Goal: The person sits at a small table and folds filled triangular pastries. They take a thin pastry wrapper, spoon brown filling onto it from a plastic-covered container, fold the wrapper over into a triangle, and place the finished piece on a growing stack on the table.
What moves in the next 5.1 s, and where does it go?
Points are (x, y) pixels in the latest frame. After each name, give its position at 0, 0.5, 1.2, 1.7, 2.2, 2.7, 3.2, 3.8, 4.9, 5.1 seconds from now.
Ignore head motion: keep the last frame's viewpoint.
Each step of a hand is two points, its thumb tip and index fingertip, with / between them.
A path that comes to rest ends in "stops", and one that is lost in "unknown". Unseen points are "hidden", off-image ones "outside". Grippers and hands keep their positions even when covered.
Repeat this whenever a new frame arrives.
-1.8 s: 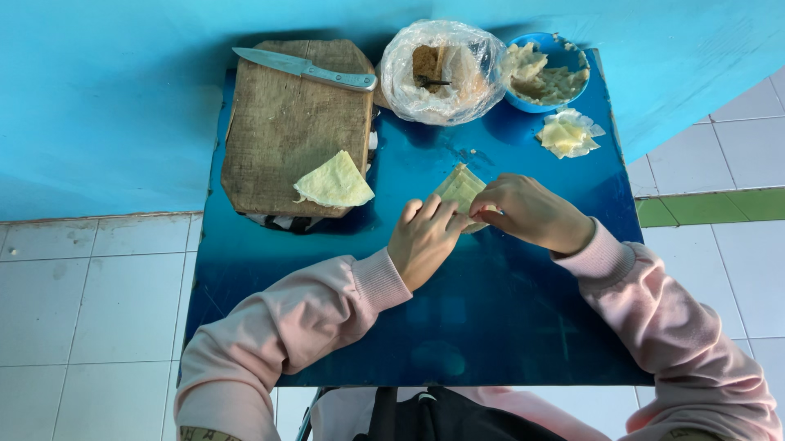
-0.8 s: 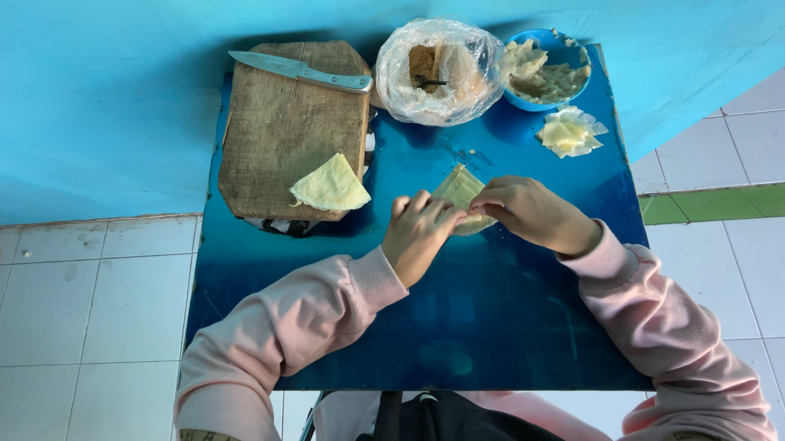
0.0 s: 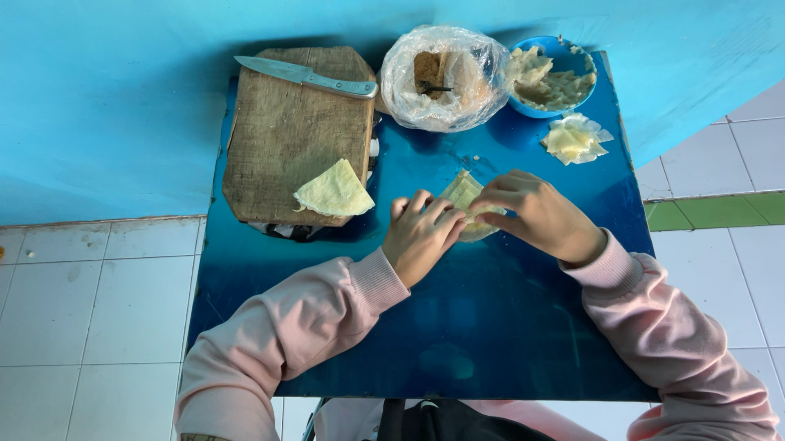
thin pastry wrapper with filling: (467, 208) (468, 208) (469, 199) (467, 191) (506, 152) (593, 429) hidden hidden hidden hidden
left hand: (464, 224)/(460, 218) (463, 217)/(459, 210) (459, 215)/(458, 193) (459, 219)/(458, 181) (450, 214)/(457, 179) (430, 198)/(437, 171) (418, 191)/(424, 172) (426, 201)/(433, 185) (439, 225)/(446, 216) (445, 232)/(452, 219)
right hand: (481, 224)/(475, 209) (480, 214)/(471, 203) (489, 208)/(467, 197) (476, 207)/(469, 185) (522, 164)/(519, 151) outside/(589, 412) (510, 331)/(498, 330) (510, 310)/(497, 308) (502, 151)/(496, 137) (443, 96)/(436, 73)

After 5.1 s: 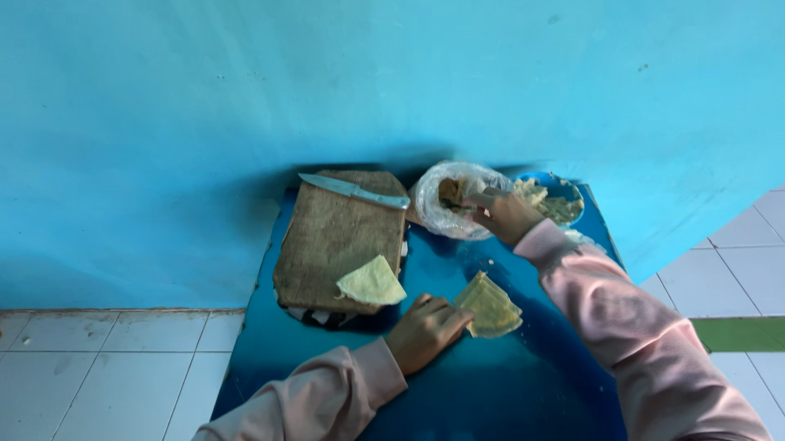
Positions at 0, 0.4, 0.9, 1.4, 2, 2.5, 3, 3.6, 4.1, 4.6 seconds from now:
small metal spoon: (461, 206) (459, 203) (457, 199) (462, 195) (470, 193) (494, 217) (505, 306) (497, 309) (513, 305) (512, 314)
left hand: (462, 331)/(469, 318) (460, 344)/(471, 336) (459, 338)/(467, 335) (459, 338)/(466, 336) (458, 330)/(464, 328) (465, 332)/(463, 323) (470, 322)/(464, 316) (473, 320)/(465, 315) (470, 326)/(464, 320) (468, 328)/(463, 322)
right hand: (459, 211)/(453, 193) (436, 186)/(434, 177) (460, 207)/(450, 197) (472, 196)/(469, 188) (474, 191)/(470, 184) (512, 216)/(507, 209) (527, 312)/(522, 303) (528, 323)/(518, 310) (539, 316)/(532, 304) (534, 322)/(530, 311)

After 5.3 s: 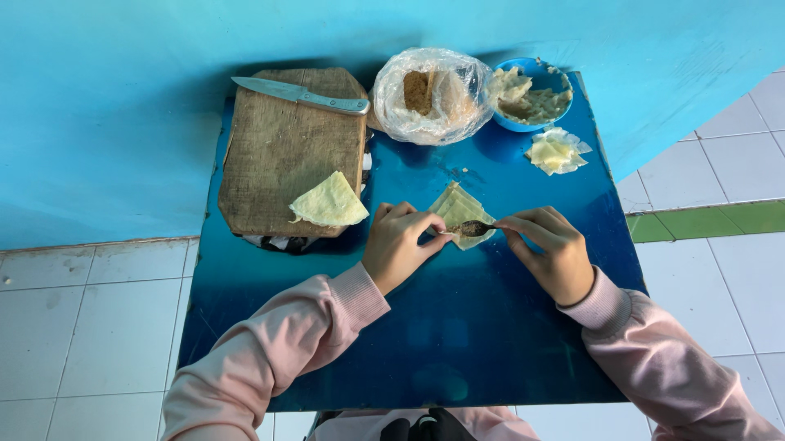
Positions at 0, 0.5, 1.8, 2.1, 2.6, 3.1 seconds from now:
small metal spoon: (482, 228) (478, 227) (422, 89) (429, 89) (427, 87) (485, 154)
right hand: (506, 234)/(500, 223) (504, 229)/(498, 219) (420, 79)/(416, 74) (431, 79)/(426, 71) (423, 71)/(423, 59) (514, 151)/(510, 143)

